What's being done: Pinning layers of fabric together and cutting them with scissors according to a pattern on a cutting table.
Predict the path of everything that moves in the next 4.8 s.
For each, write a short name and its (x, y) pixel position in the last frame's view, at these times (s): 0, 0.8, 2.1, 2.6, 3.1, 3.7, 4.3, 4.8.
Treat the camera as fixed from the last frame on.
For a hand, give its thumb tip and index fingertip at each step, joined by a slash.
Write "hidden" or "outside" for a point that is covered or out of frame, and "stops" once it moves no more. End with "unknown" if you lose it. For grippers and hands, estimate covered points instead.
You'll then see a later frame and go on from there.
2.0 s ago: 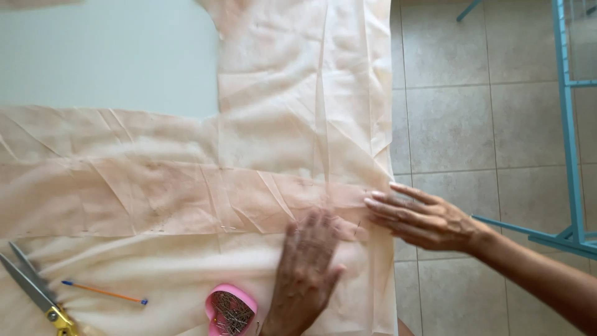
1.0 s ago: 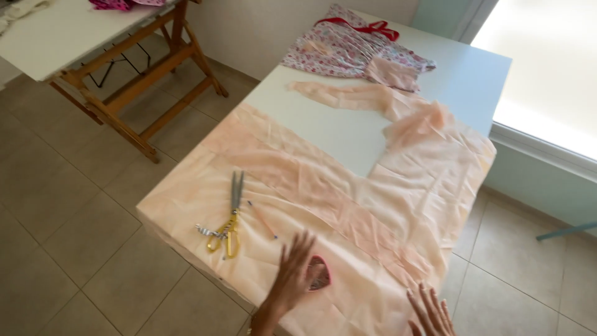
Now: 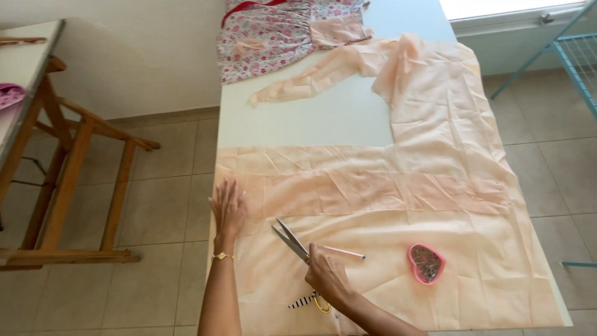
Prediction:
yellow-handled scissors: (308, 261) (495, 188) (430, 256) outside (186, 331) (178, 256) (171, 246) (167, 241)
peach fabric with pinned pattern strip: (378, 191) (363, 189) (346, 187) (346, 187) (346, 187) (346, 187) (342, 207) (293, 213)
left hand: (242, 193)/(236, 177) (239, 176)/(231, 157) (303, 304)/(288, 269) unknown
right hand: (320, 269)/(315, 258) (492, 195)/(487, 197) (415, 269)/(398, 265) outside (196, 328)/(196, 326) (171, 271)/(192, 256) (236, 210)/(241, 207) (208, 221)/(217, 235)

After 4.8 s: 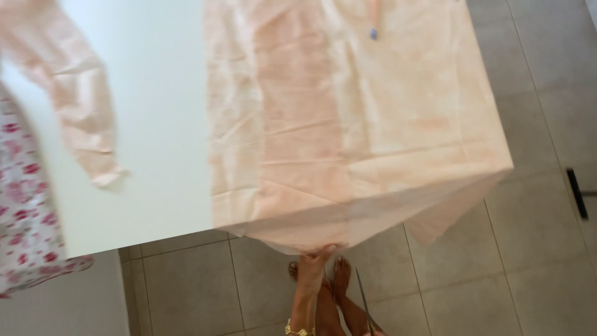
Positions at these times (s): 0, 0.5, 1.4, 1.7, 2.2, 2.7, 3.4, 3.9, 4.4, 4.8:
yellow-handled scissors: (368, 315) (333, 333) (363, 298) (363, 298) (363, 295) (362, 294) (370, 284) (369, 281) (367, 281) (374, 273)
peach fabric with pinned pattern strip: (317, 98) (312, 111) (322, 128) (324, 129) (327, 131) (325, 131) (328, 131) stops
left hand: (335, 245)/(339, 240) (339, 259)/(338, 255) (351, 264)/(352, 259) (362, 268)/(362, 266) (365, 269)/(364, 268) (364, 269)/(358, 252) (367, 270)/(359, 251) (367, 270)/(360, 252) (367, 270)/(362, 258) (370, 274)/(365, 272)
right hand: (325, 268)/(340, 250) outside (362, 311)/(353, 310) (358, 322)/(352, 312) (359, 319)/(352, 316) (362, 312)/(353, 319) (373, 315)/(356, 304) (369, 309)/(358, 305) (369, 316)/(359, 310) (379, 306)/(358, 292)

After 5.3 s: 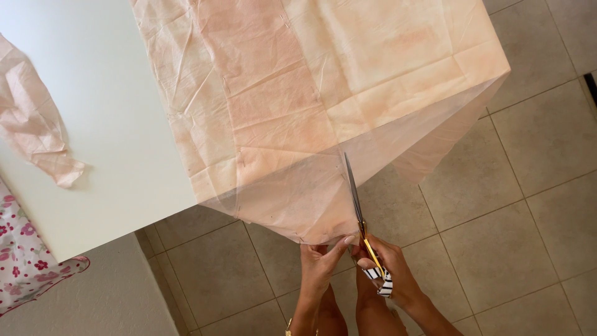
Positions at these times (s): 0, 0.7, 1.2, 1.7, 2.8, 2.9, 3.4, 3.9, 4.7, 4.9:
yellow-handled scissors: (362, 229) (361, 226) (360, 212) (357, 201) (350, 177) (349, 176) (344, 159) (337, 150) (334, 132) (334, 134)
peach fabric with pinned pattern strip: (287, 88) (290, 85) (287, 81) (286, 76) (279, 65) (280, 63) outside outside outside outside
left hand: (352, 236)/(348, 228) (331, 229)/(321, 212) (334, 236)/(314, 213) (335, 237)/(318, 216) (334, 236)/(322, 217) (333, 236)/(315, 215) (336, 242)/(328, 228) (339, 234)/(340, 234) (305, 219)/(315, 218) (299, 170)/(303, 129)
right hand: (365, 260)/(358, 259) (361, 261)/(352, 256) (358, 248)/(352, 251) (360, 243)/(354, 249) (364, 214)/(358, 228) (364, 221)/(356, 231) (353, 189)/(339, 184) (332, 185)/(333, 198) (335, 155)/(332, 176) (339, 159)/(333, 179)

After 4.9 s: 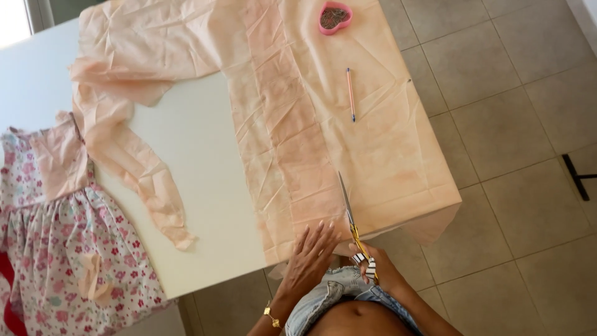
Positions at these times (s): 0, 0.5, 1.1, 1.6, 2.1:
yellow-handled scissors: (354, 229) (352, 228) (352, 221) (347, 206) (341, 196)
right hand: (356, 248)/(351, 259) (356, 245)/(351, 258) (358, 249)/(355, 254) (355, 234)/(353, 241) (343, 214)/(339, 224)

